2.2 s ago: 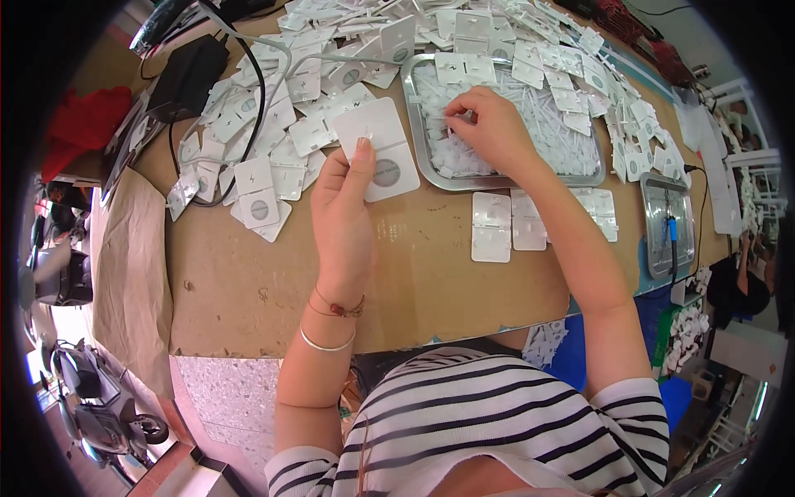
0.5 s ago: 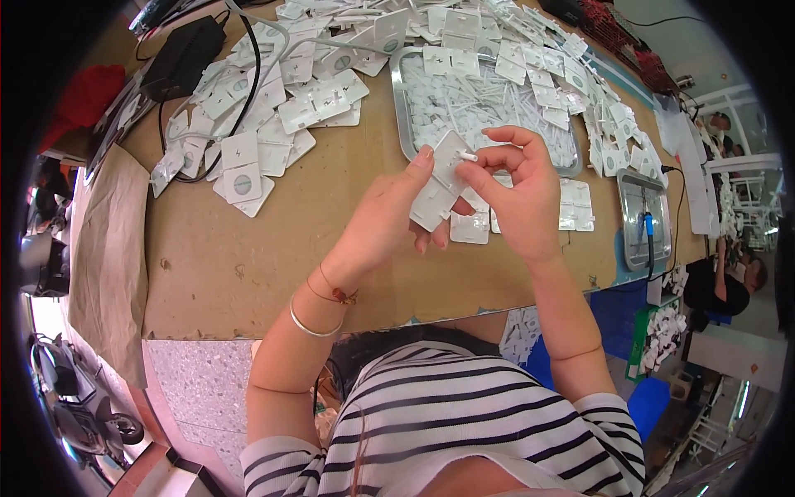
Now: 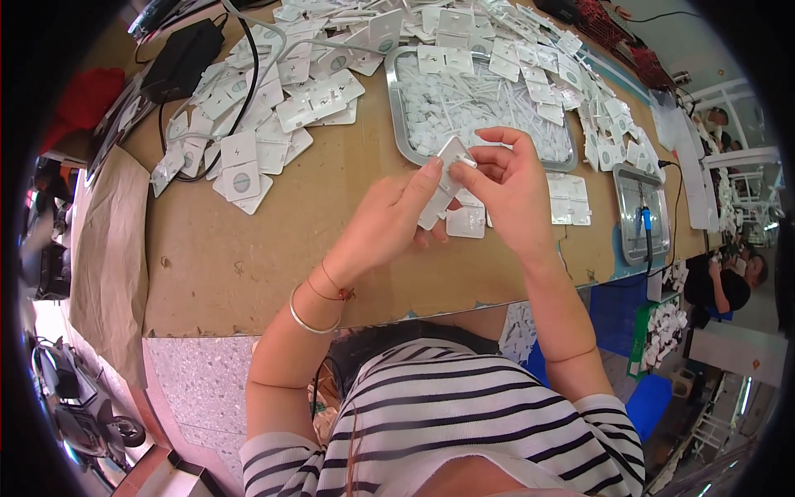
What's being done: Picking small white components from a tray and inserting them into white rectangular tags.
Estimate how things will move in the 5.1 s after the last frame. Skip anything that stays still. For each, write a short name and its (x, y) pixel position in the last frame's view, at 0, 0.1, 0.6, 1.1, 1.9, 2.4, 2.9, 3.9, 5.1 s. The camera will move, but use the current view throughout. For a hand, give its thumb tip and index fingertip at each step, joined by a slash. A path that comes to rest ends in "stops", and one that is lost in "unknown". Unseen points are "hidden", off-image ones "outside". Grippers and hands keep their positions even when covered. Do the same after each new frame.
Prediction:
white rectangular tag: (445, 183) (447, 183) (425, 205) stops
white rectangular tag: (311, 107) (311, 107) (311, 107) (357, 91) (435, 158) (440, 159) (374, 128) (398, 140) (367, 196)
small white component: hidden hidden hidden hidden hidden hidden hidden (482, 163) (376, 171)
left hand: (433, 164)/(453, 211) (435, 174)/(439, 199) (400, 156)/(363, 175) (347, 91)/(346, 108) (433, 163)/(434, 149) (431, 159)/(432, 151) (366, 126)/(372, 128) (391, 129)/(422, 136) (368, 183)/(353, 201)
right hand: (453, 171)/(475, 140) (455, 175)/(471, 148) (486, 180)/(486, 164) (455, 115)/(460, 109) (454, 172)/(457, 164) (454, 171)/(451, 170) (441, 101)/(445, 96) (485, 171)/(493, 165) (441, 169)/(433, 154)

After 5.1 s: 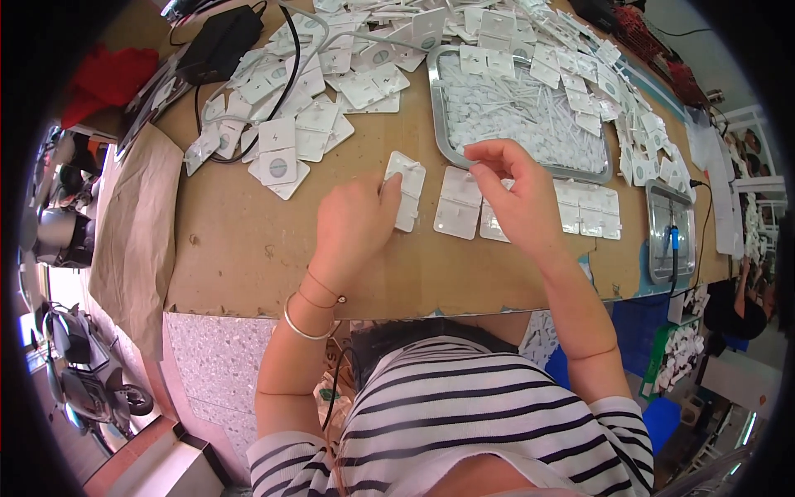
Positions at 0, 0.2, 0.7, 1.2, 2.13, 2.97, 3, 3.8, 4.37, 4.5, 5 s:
white rectangular tag: (374, 84) (374, 84) (377, 70) (478, 125) (460, 143) (407, 112) (402, 110) (377, 113) (423, 136) (440, 146) (443, 155)
small white component: hidden hidden hidden hidden hidden hidden hidden hidden (478, 118) (461, 131) (462, 130)
left hand: (404, 179)/(388, 195) (398, 145)/(369, 156) (372, 78)/(355, 85) (464, 136)/(465, 126) (452, 144)/(448, 149) (391, 109)/(403, 116) (383, 107)/(398, 115) (391, 104)/(398, 121) (428, 136)/(457, 130) (445, 152)/(470, 150) (454, 169)/(475, 177)
right hand: (478, 171)/(471, 155) (502, 152)/(497, 138) (502, 109)/(503, 106) (497, 146)/(495, 136) (473, 158)/(480, 168) (454, 97)/(461, 91) (448, 96)/(458, 87) (453, 94)/(448, 86) (482, 134)/(478, 118) (474, 136)/(473, 129) (456, 141)/(473, 133)

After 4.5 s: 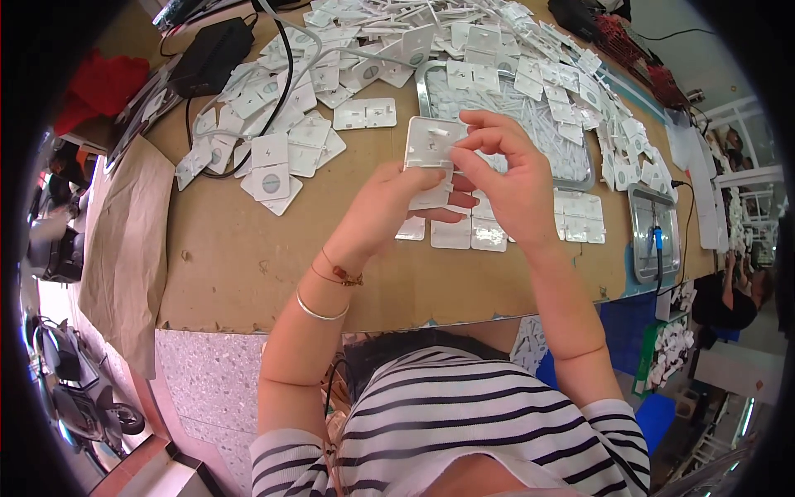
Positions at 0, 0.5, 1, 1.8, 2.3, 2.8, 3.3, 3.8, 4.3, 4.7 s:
white rectangular tag: (432, 162) (434, 171) (358, 208) (364, 197) stops
white rectangular tag: (270, 168) (270, 168) (270, 168) (297, 131) (463, 161) (465, 167) (467, 172) (393, 123) (419, 151) (450, 171)
small white component: (451, 147) (452, 146) (365, 180) hidden hidden hidden hidden hidden hidden hidden
small white component: hidden hidden hidden hidden hidden hidden hidden hidden (473, 124) (467, 144)
left hand: (437, 167)/(460, 164) (446, 184)/(465, 190) (352, 189)/(345, 214) (302, 135)/(283, 126) (465, 171)/(464, 164) (460, 164)/(468, 170) (453, 169)/(452, 173) (372, 120)/(394, 127) (407, 141)/(436, 150) (435, 154)/(469, 189)
right hand: (464, 151)/(463, 144) (447, 156)/(462, 148) (422, 180)/(424, 171) (498, 121)/(498, 113) (489, 165)/(487, 155) (484, 176)/(485, 166) (475, 178)/(483, 197) (458, 114)/(456, 103) (480, 126)/(472, 119) (466, 158)/(470, 153)

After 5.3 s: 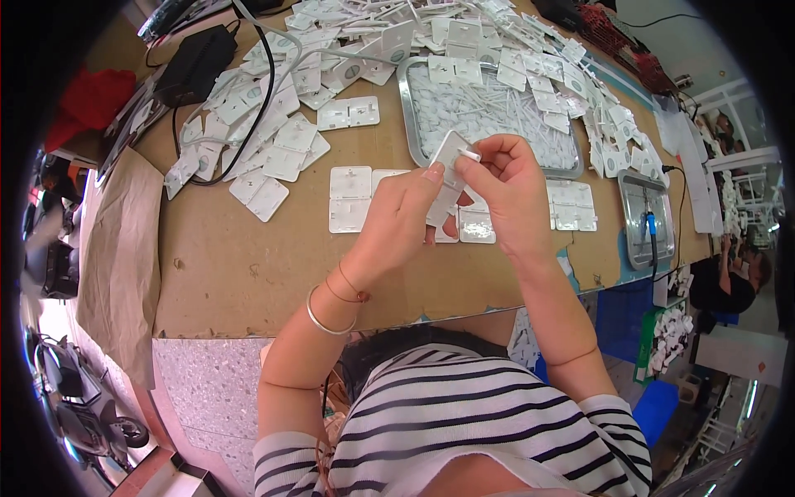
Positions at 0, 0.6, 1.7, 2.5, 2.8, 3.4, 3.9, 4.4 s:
white rectangular tag: (448, 178) (433, 247) (301, 209) stops
white rectangular tag: (260, 194) (260, 194) (238, 184) (216, 183) (424, 182) (448, 196) (395, 168) (389, 161)
small white component: (470, 155) (458, 227) hidden hidden hidden hidden hidden hidden
left hand: (433, 164)/(463, 202) (434, 265)/(436, 255) (257, 185)/(225, 186) (223, 208)/(214, 202) (413, 192)/(413, 171) (433, 195)/(437, 189) (375, 162)/(389, 161) (362, 158)/(382, 159)
right hand: (461, 161)/(476, 146) (450, 235)/(472, 199) (468, 123)/(469, 113) (492, 143)/(484, 130) (455, 205)/(454, 191) (462, 206)/(464, 205) (461, 135)/(464, 130) (473, 113)/(468, 106)

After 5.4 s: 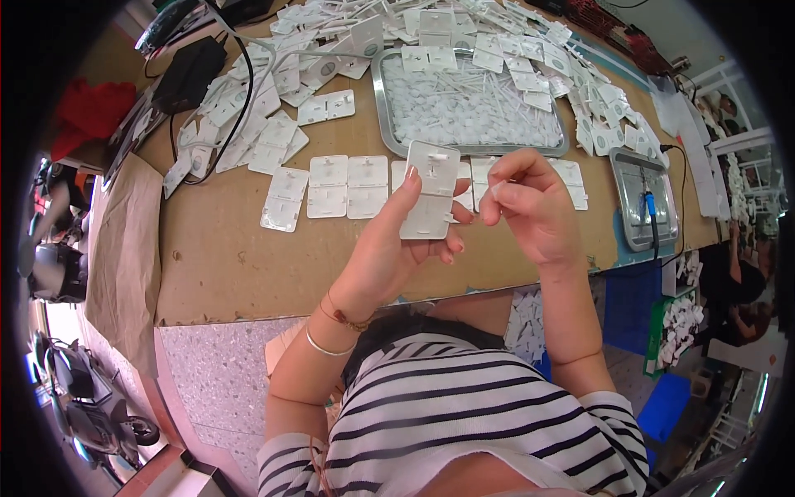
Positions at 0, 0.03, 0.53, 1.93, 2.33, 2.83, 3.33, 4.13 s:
white rectangular tag: (430, 191) (428, 193) (436, 211) (586, 222) (579, 235) hidden hidden hidden
white rectangular tag: (327, 107) (327, 107) (327, 107) (327, 107) (328, 101) (402, 116) (420, 151) (427, 154)
small white component: (497, 185) (498, 186) (456, 201) hidden hidden hidden hidden hidden
left hand: (404, 171)/(458, 186) (404, 172)/(459, 188) (402, 179)/(462, 203) (399, 137)/(390, 137) (321, 114)/(317, 107) (383, 97)/(396, 109) (403, 135)/(417, 146) (408, 138)/(423, 146)
right hand: (506, 186)/(493, 171) (505, 186)/(492, 169) (462, 204)/(466, 193) (591, 214)/(588, 198) (583, 225)/(588, 222) (526, 120)/(527, 119) (520, 118)/(523, 119) (513, 115)/(517, 117)

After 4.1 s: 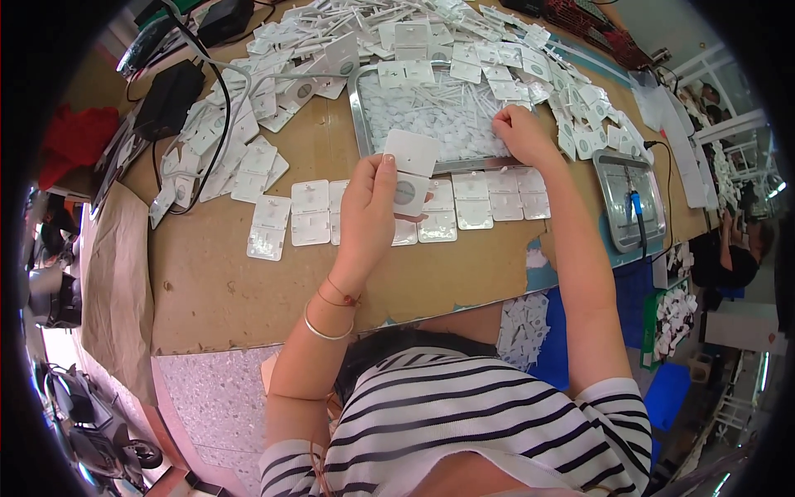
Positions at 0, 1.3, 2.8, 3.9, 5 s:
white rectangular tag: (409, 173) (403, 168) (407, 176) (477, 225) (542, 246)
small white component: hidden hidden (440, 159) (484, 208) hidden
left hand: (389, 159)/(405, 165) (392, 169)/(400, 172) (390, 164)/(434, 171) (469, 227)/(456, 236) (410, 79)/(401, 61)
right hand: (496, 123)/(500, 125) (439, 156)/(436, 160) (453, 168)/(448, 160) (487, 213)/(495, 195) (519, 152)/(518, 145)

